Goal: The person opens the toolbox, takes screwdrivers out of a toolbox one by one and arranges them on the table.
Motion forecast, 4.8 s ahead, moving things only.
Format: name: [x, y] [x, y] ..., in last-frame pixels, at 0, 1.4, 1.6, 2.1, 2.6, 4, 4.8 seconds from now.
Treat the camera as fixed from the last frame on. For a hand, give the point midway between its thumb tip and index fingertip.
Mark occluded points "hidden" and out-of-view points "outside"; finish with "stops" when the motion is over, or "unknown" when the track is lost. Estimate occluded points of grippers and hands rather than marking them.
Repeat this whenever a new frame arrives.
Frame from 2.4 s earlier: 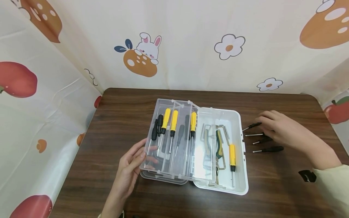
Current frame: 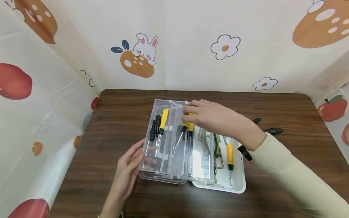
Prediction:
yellow-handled screwdriver: [184, 128] [259, 126] [257, 127] [256, 128] [257, 129] [260, 128] [260, 128]
right hand: [190, 125] [267, 126] [265, 128] [264, 128] [263, 128] [199, 127] [199, 130]

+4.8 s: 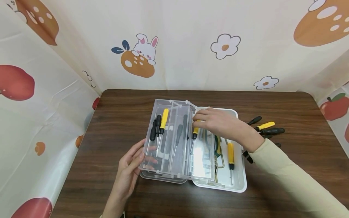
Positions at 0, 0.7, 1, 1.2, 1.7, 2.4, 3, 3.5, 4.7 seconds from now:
yellow-handled screwdriver: [195, 135] [208, 130] [225, 130] [236, 129] [261, 133] [263, 141] [261, 143] [261, 143] hidden
right hand: [199, 129] [217, 128] [232, 127] [245, 127] [273, 132] [273, 139] [274, 142] [274, 143] [217, 123]

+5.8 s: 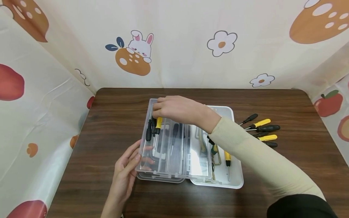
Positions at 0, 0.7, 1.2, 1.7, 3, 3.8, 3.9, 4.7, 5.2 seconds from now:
yellow-handled screwdriver: [158, 129] [157, 131] [160, 125] [192, 120] [264, 138] [266, 150] [266, 151] [260, 154] [260, 154]
right hand: [159, 119] [156, 121] [166, 111] [205, 108] [284, 137] [285, 151] [284, 151] [252, 136] [212, 124]

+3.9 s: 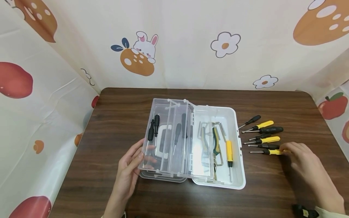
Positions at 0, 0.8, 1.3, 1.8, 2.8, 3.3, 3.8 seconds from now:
black screwdriver: [156, 130] [156, 130] [156, 130] [156, 130] [156, 131] [156, 129] [177, 124]
right hand: [287, 153] [254, 137] [215, 125] [173, 122] [153, 127] [155, 124] [184, 120]

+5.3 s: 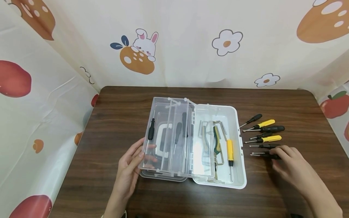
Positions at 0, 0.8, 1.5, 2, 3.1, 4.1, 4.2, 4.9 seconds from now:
small black screwdriver: [152, 128] [152, 128] [152, 128] [152, 128] [151, 133] [152, 132] [152, 132] [158, 136]
right hand: [273, 159] [273, 160] [256, 145] [221, 132] [153, 136] [153, 139] [153, 139] [157, 146]

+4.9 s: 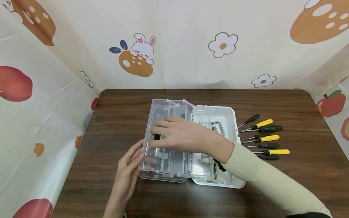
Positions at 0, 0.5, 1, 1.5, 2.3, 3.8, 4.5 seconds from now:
small black screwdriver: [157, 137] [194, 130] [229, 124] [242, 127] [244, 137] hidden hidden
right hand: [157, 147] [193, 142] [225, 134] [242, 130] [244, 137] [219, 131] [195, 132]

